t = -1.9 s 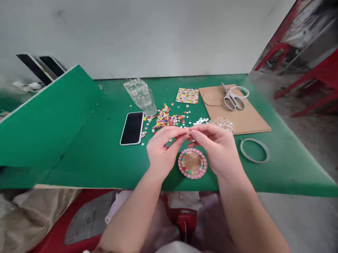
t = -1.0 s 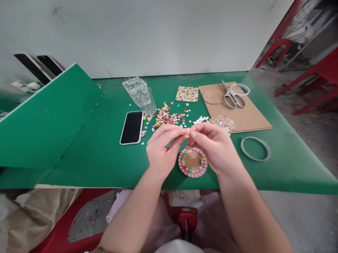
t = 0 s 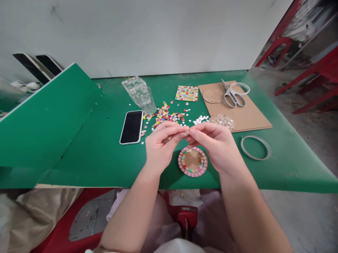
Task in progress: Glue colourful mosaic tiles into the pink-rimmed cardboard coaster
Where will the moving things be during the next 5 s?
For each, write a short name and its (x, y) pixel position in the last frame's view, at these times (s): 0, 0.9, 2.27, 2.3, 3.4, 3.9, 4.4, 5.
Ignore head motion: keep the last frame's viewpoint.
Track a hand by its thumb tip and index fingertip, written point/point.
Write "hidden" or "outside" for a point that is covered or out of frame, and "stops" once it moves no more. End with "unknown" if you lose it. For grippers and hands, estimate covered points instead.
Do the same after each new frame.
left hand: (185, 134)/(188, 129) (183, 135)/(192, 129) (184, 138)/(195, 131) (184, 138)/(195, 130) (187, 136)/(187, 128) (189, 138)/(191, 127) (183, 137)/(191, 130) (187, 136)/(181, 127)
right hand: (191, 130)/(189, 133) (191, 132)/(187, 133) (188, 135)/(189, 136) (188, 135)/(188, 136) (198, 138)/(201, 140) (199, 138)/(202, 142) (199, 140)/(200, 146) (200, 134)/(196, 132)

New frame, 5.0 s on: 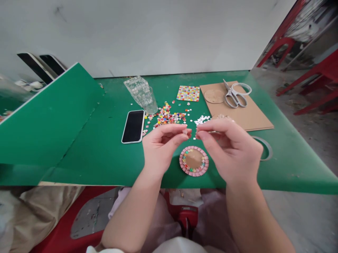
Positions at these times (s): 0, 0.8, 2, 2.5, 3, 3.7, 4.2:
small mosaic tile: (186, 132) (190, 136) (191, 136) (188, 133) (189, 134) (193, 138) (195, 137)
left hand: (189, 135)/(184, 127) (192, 143)/(187, 137) (191, 140)/(189, 135) (191, 139)/(185, 131) (192, 139)/(186, 134) (193, 142)/(189, 135) (195, 142)/(192, 133)
right hand: (202, 134)/(199, 131) (194, 137)/(190, 141) (195, 135)/(192, 138) (194, 135)/(189, 138) (194, 134)/(190, 137) (199, 140)/(195, 131) (200, 140)/(196, 128)

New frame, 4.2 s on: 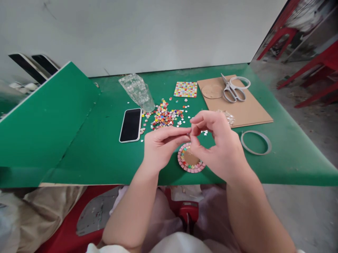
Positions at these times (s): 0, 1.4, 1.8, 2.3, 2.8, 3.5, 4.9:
small mosaic tile: (190, 134) (184, 133) (186, 133) (183, 132) (185, 132) (186, 134) (190, 133)
left hand: (191, 138)/(187, 129) (187, 136)/(181, 130) (188, 137)/(182, 131) (185, 134)/(180, 130) (186, 136)/(181, 130) (187, 137)/(181, 132) (187, 136)/(187, 131)
right hand: (195, 136)/(190, 124) (192, 131)/(188, 138) (194, 132)/(192, 139) (197, 131)/(190, 127) (192, 130)/(187, 137) (192, 134)/(191, 136) (197, 134)/(197, 131)

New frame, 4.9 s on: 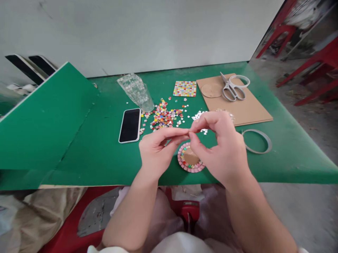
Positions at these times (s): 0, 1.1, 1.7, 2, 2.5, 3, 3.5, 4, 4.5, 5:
small mosaic tile: (189, 133) (186, 132) (188, 135) (184, 135) (182, 132) (184, 134) (183, 132) (183, 130) (186, 131) (187, 132)
left hand: (187, 136)/(187, 130) (187, 134)/(184, 129) (187, 137)/(188, 132) (184, 133)/(186, 132) (182, 133)/(181, 129) (184, 135)/(181, 131) (183, 134)/(180, 130) (182, 131)/(181, 128) (185, 133)/(183, 128) (185, 133)/(184, 128)
right hand: (196, 134)/(197, 130) (195, 134)/(202, 129) (190, 137)/(196, 124) (200, 124)/(201, 118) (191, 133)/(183, 136) (191, 133)/(186, 140) (189, 133)/(185, 137) (191, 129)/(189, 124) (193, 134)/(187, 119) (193, 133)/(187, 120)

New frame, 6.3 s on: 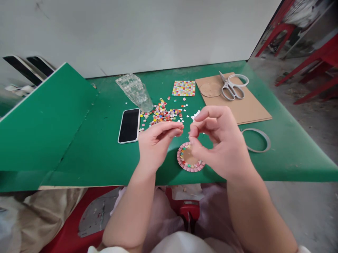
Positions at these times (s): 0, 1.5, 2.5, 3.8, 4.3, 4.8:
right hand: (194, 140)/(197, 120) (217, 126)/(211, 126) (218, 128)/(212, 126) (224, 122)/(216, 120) (224, 118)/(219, 116) (241, 108)/(240, 105)

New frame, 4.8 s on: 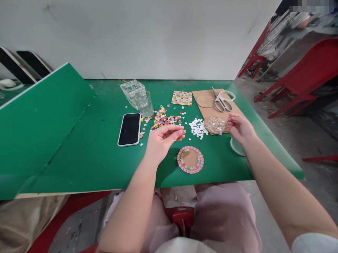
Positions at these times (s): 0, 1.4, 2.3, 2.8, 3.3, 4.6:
thin white tape roll: (239, 146) (198, 129) (196, 138) stops
left hand: (183, 131)/(183, 128) (178, 130)/(178, 124) (188, 135)/(189, 130) (188, 135)/(188, 131) (188, 136)/(188, 128) (183, 136)/(185, 141)
right hand: (231, 119)/(230, 116) (199, 121)/(194, 121) (193, 131)/(190, 132) (193, 132)/(191, 134) (193, 132)/(191, 134) (187, 136)/(185, 138)

